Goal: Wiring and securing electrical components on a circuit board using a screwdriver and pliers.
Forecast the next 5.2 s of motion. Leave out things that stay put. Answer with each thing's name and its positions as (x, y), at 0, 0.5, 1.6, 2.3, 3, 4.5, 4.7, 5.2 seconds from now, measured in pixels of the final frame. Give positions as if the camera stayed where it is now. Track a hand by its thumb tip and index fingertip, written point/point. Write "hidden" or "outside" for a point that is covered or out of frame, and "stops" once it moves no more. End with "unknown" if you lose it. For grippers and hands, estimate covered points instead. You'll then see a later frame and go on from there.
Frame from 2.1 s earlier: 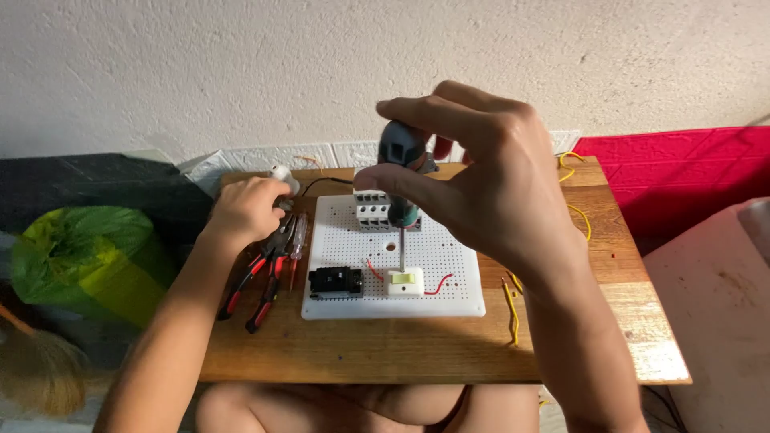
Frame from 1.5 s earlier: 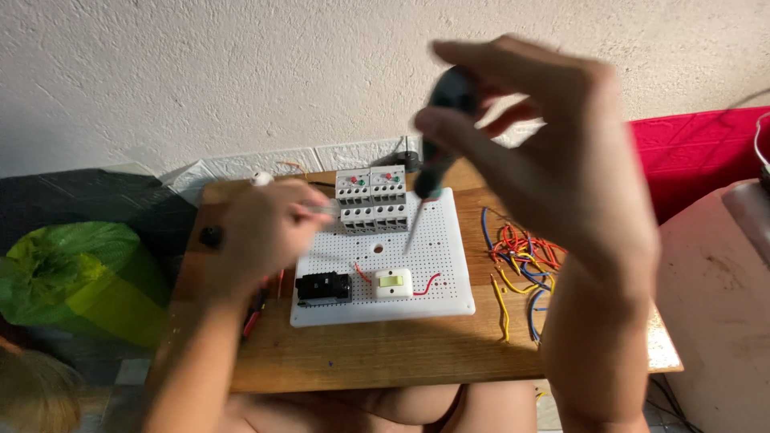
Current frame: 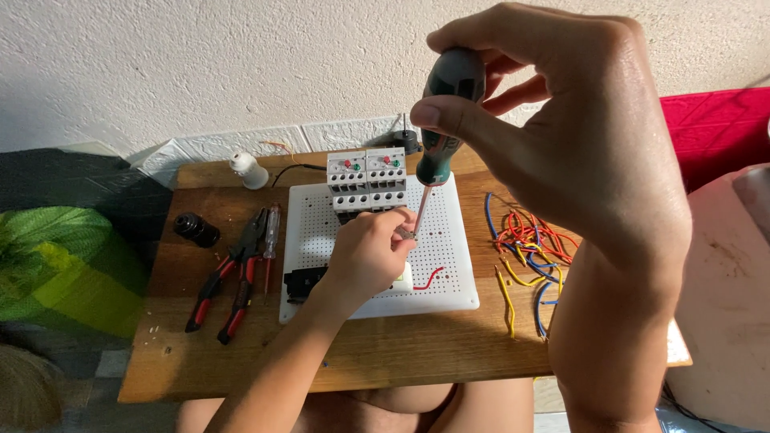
green-handled screwdriver: (439, 144) (436, 148) (414, 163) (408, 158) (410, 153) (412, 151) (415, 151) (424, 149)
small clear terminal block: (404, 232) (405, 234) (403, 231) (403, 234) (405, 234) hidden hidden (404, 253)
short red wire: (430, 280) (430, 280) (430, 280) (430, 280) (430, 280) (431, 268) (428, 263) (421, 250)
left hand: (408, 242)/(413, 227) (407, 242)/(413, 230) (398, 238)/(419, 231) (409, 244)/(419, 215) (402, 243)/(416, 217) (439, 289)/(410, 268) (415, 260)/(405, 276) (420, 264)/(412, 274)
right hand: (415, 109)/(428, 52) (418, 106)/(434, 45) (419, 131)/(397, 73) (439, 106)/(401, 36) (438, 91)/(409, 33) (410, 80)/(409, 37) (409, 82)/(411, 39) (414, 80)/(411, 48)

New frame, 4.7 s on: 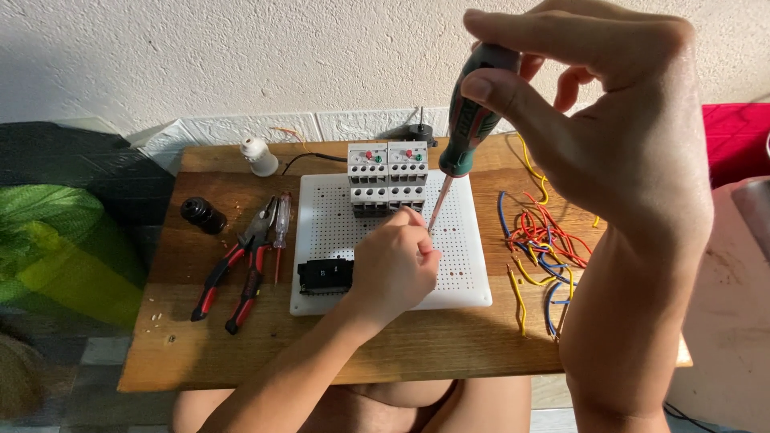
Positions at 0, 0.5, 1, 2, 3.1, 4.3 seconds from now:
green-handled screwdriver: (462, 144) (472, 143) (475, 145) (442, 150) (440, 149) (443, 155)
small clear terminal block: hidden (418, 248) (413, 246) (419, 232) stops
short red wire: (441, 259) (434, 246) (429, 239) (441, 258) stops
left hand: (428, 255)/(419, 271) (433, 260)/(425, 269) (432, 250)/(416, 269) (410, 238)/(422, 218) (427, 240)/(427, 222) (425, 240)/(429, 222)
right hand: (465, 73)/(470, 30) (470, 71)/(471, 38) (466, 76)/(472, 36) (410, 101)/(450, 40) (415, 94)/(440, 40) (466, 94)/(454, 53)

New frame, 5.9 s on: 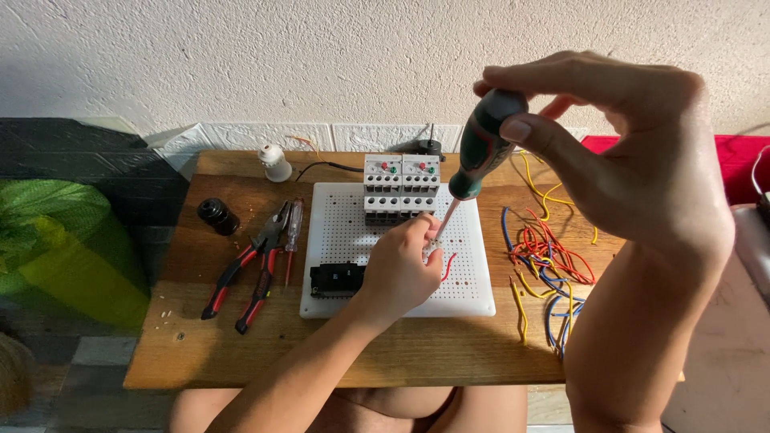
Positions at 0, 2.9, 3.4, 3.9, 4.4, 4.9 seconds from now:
green-handled screwdriver: (470, 168) (476, 156) (472, 163) (489, 161) (476, 169) (479, 163)
left hand: (436, 251)/(438, 232) (408, 270)/(420, 283) (426, 244)/(435, 243) (438, 250)/(419, 255) stops
right hand: (500, 115)/(488, 76) (510, 113)/(500, 59) (470, 131)/(486, 79) (536, 103)/(521, 78) (529, 102)/(519, 74) (514, 123)/(510, 93)

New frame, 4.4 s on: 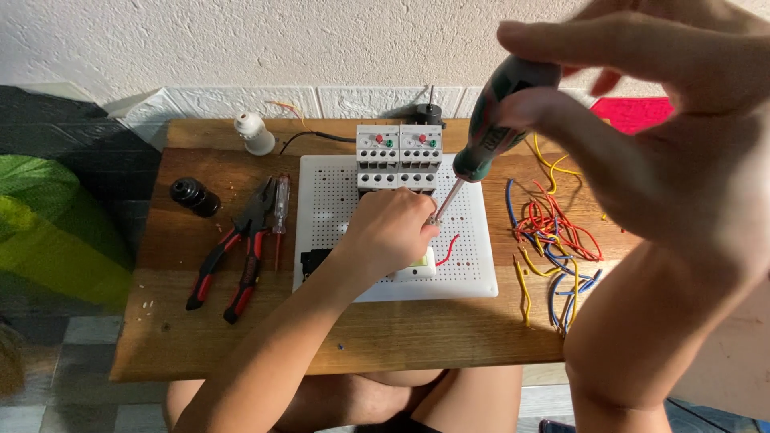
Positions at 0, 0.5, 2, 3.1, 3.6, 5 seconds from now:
green-handled screwdriver: (482, 147) (486, 137) (499, 138) (478, 139) (458, 145) (485, 123)
right hand: (554, 61)/(542, 23) (531, 88)/(527, 48) (572, 83)/(542, 96) (520, 72)/(524, 40) (505, 88)/(511, 42) (491, 58)/(522, 54)

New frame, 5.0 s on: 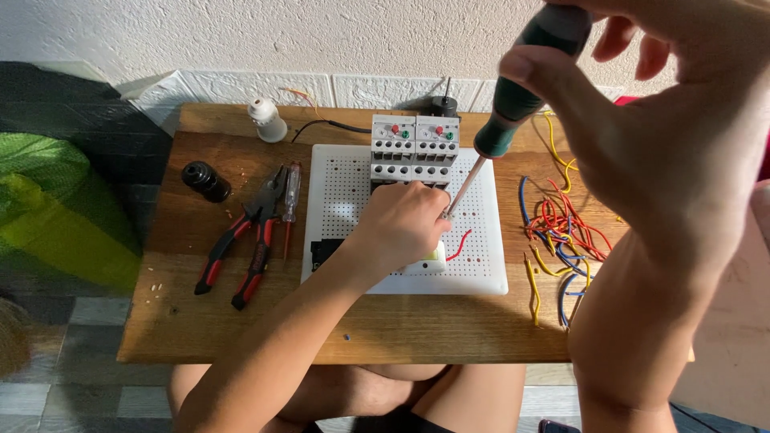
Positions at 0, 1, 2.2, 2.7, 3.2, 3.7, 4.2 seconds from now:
green-handled screwdriver: (509, 115) (498, 129) (493, 138) (492, 124) (487, 133) (479, 121) (492, 124)
right hand: (519, 48)/(553, 44) (530, 68)/(582, 65) (528, 90)/(540, 41) (480, 96)/(479, 45) (514, 84)/(505, 30) (466, 59)/(516, 71) (475, 36)/(530, 47)

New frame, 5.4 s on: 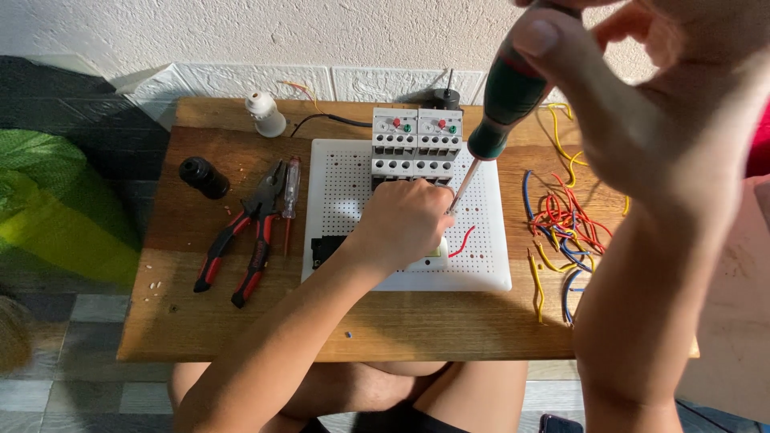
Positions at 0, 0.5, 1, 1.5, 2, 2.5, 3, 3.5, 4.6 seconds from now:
green-handled screwdriver: (500, 115) (515, 107) (502, 103) (509, 111) (493, 127) (497, 120) (494, 134) (518, 111) (521, 109)
right hand: (534, 12)/(557, 22) (561, 9)/(609, 32) (560, 15)/(553, 13) (548, 37)/(575, 26) (525, 80)/(533, 17) (519, 61)/(534, 15) (529, 83)/(509, 21) (548, 35)/(589, 18) (531, 13)/(590, 64)

